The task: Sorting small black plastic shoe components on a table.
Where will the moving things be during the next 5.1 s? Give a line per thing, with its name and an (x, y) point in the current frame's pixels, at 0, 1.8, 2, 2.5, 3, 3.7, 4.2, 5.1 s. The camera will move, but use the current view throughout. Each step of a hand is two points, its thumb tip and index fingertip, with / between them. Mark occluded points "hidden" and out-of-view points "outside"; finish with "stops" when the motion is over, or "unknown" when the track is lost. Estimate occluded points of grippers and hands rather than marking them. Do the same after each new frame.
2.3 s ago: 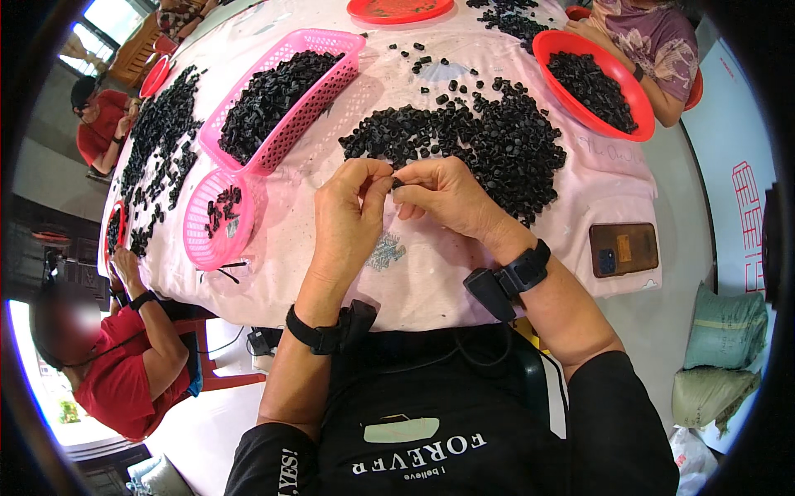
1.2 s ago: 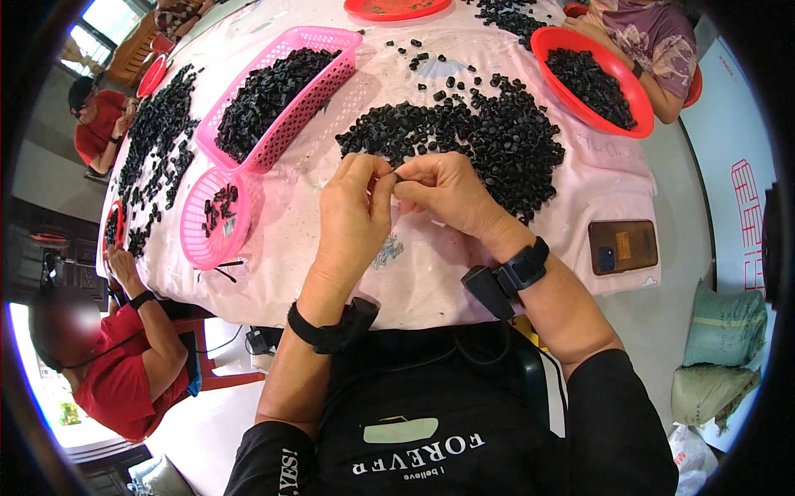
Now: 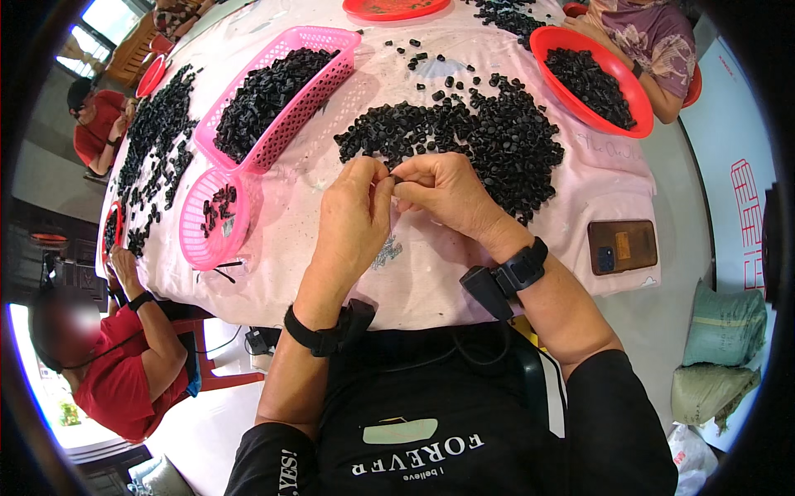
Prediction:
left hand: (384, 183)/(382, 182) (378, 168)/(379, 162) (379, 173)/(380, 169) (380, 179)/(383, 170) (373, 182)/(376, 172) (401, 198)/(391, 160) (398, 195)/(387, 162) (401, 196)/(387, 173)

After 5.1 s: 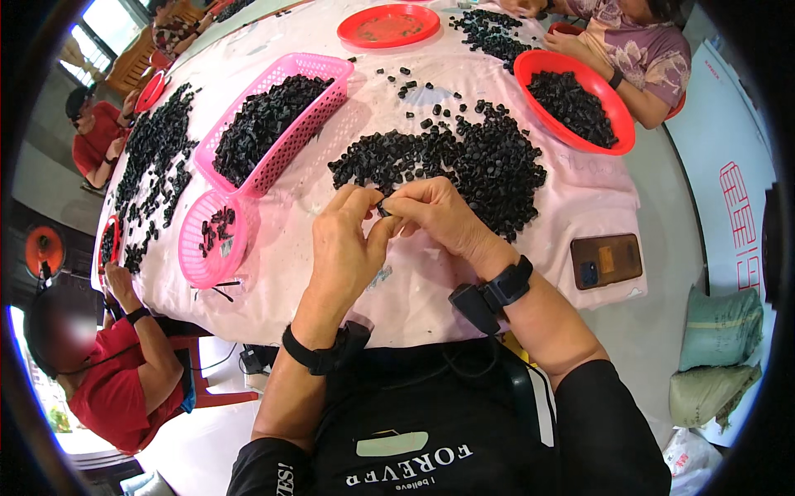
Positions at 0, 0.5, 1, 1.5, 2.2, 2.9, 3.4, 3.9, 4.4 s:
small black plastic component: (383, 208) (355, 203) hidden hidden hidden hidden hidden hidden hidden
left hand: (391, 220)/(379, 199) (361, 218)/(355, 192) (295, 127)/(270, 104) (338, 205)/(339, 207) (341, 204)/(341, 211) (342, 209)/(341, 215) (344, 210)/(343, 214) stops
right hand: (385, 202)/(384, 217) (385, 204)/(381, 219) (383, 206)/(379, 214) (396, 187)/(393, 192) (445, 158)/(445, 132) (424, 172)/(404, 147) (410, 181)/(390, 159) (408, 193)/(391, 153) (416, 202)/(390, 166)

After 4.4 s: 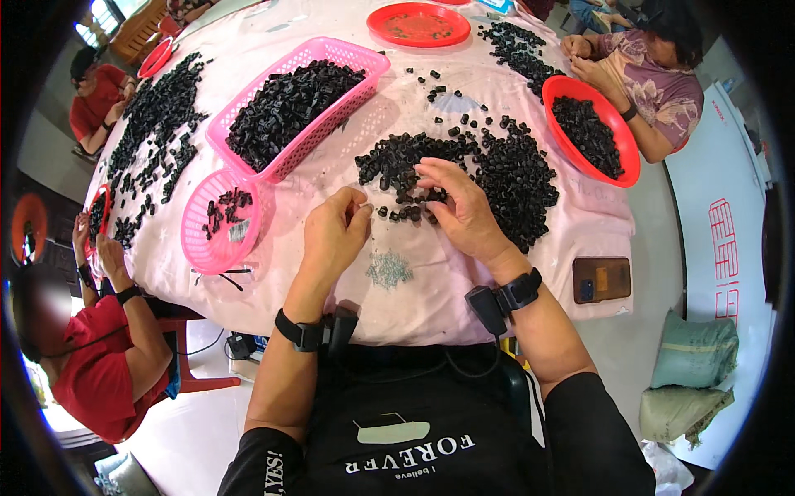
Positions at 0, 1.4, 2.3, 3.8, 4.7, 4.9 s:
right hand: (437, 207)/(418, 169) (411, 212)/(406, 191) (431, 194)/(423, 186) (496, 191)/(475, 191) (446, 181)/(435, 179) (449, 181)/(438, 178)

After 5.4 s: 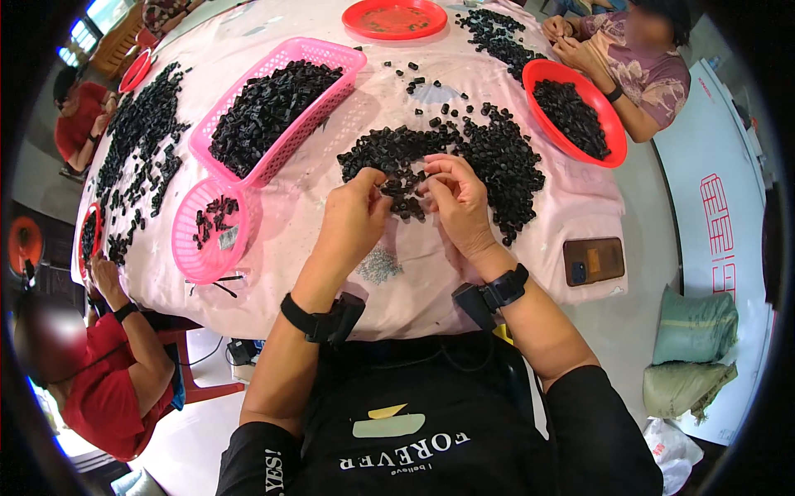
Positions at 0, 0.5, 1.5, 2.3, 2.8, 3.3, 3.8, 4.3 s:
left hand: (388, 200)/(383, 187) (394, 214)/(396, 199) (381, 198)/(385, 182) (358, 191)/(359, 179) (361, 199)/(359, 193) (382, 195)/(386, 189) (368, 207)/(373, 199) (352, 242)/(358, 236)
right hand: (432, 179)/(425, 172) (438, 179)/(430, 175) (449, 168)/(443, 163) (426, 180)/(417, 178) (419, 189)/(416, 180) (403, 206)/(399, 196) (408, 200)/(400, 187) (407, 203)/(403, 196)

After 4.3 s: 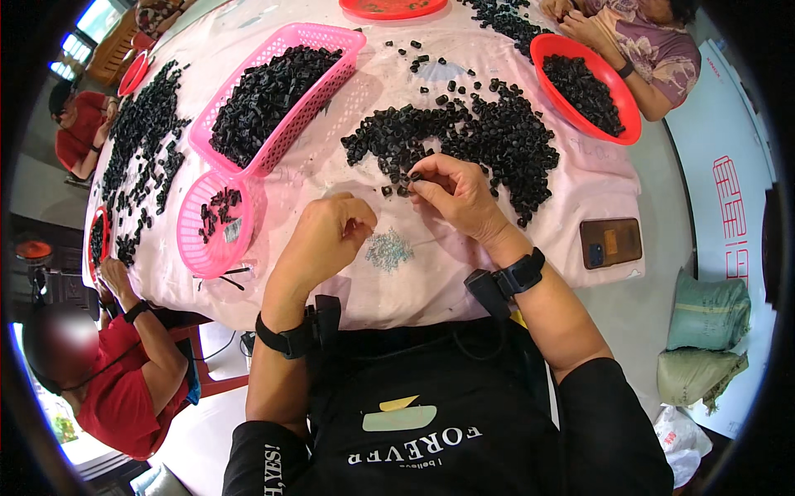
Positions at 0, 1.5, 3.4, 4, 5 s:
left hand: (359, 227)/(365, 221) (396, 181)/(402, 173) (380, 178)/(381, 175) (378, 187)/(379, 183) (411, 189)/(422, 160)

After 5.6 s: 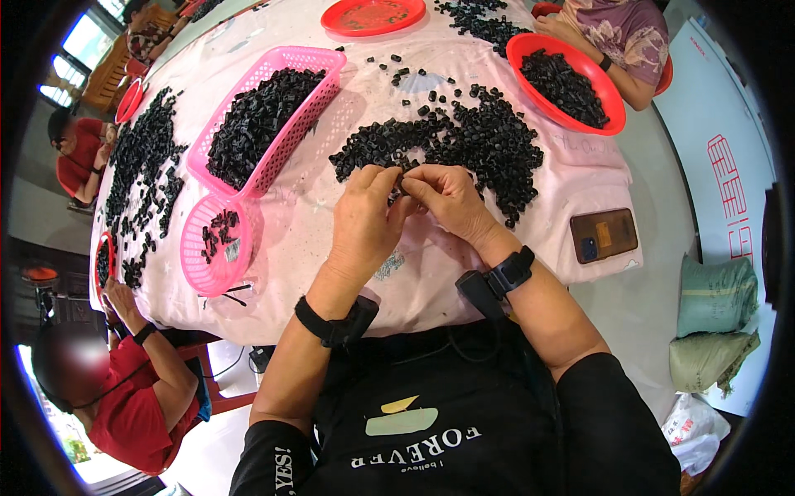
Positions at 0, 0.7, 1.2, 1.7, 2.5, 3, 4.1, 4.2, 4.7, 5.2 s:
left hand: (403, 201)/(400, 171) (402, 200)/(399, 170) (405, 202)/(404, 176) (407, 206)/(400, 185) (358, 189)/(358, 184) (375, 194)/(389, 167) (382, 205)/(385, 199) (390, 209)/(386, 205) (392, 192)/(397, 182) (395, 187)/(399, 178)
right hand: (405, 182)/(398, 188) (405, 182)/(403, 196) (406, 180)/(407, 199) (405, 184)/(406, 201) (421, 170)/(409, 166) (444, 156)/(431, 144) (451, 150)/(439, 140) (440, 155)/(430, 150) (448, 147)/(439, 142) (448, 151)/(439, 142)

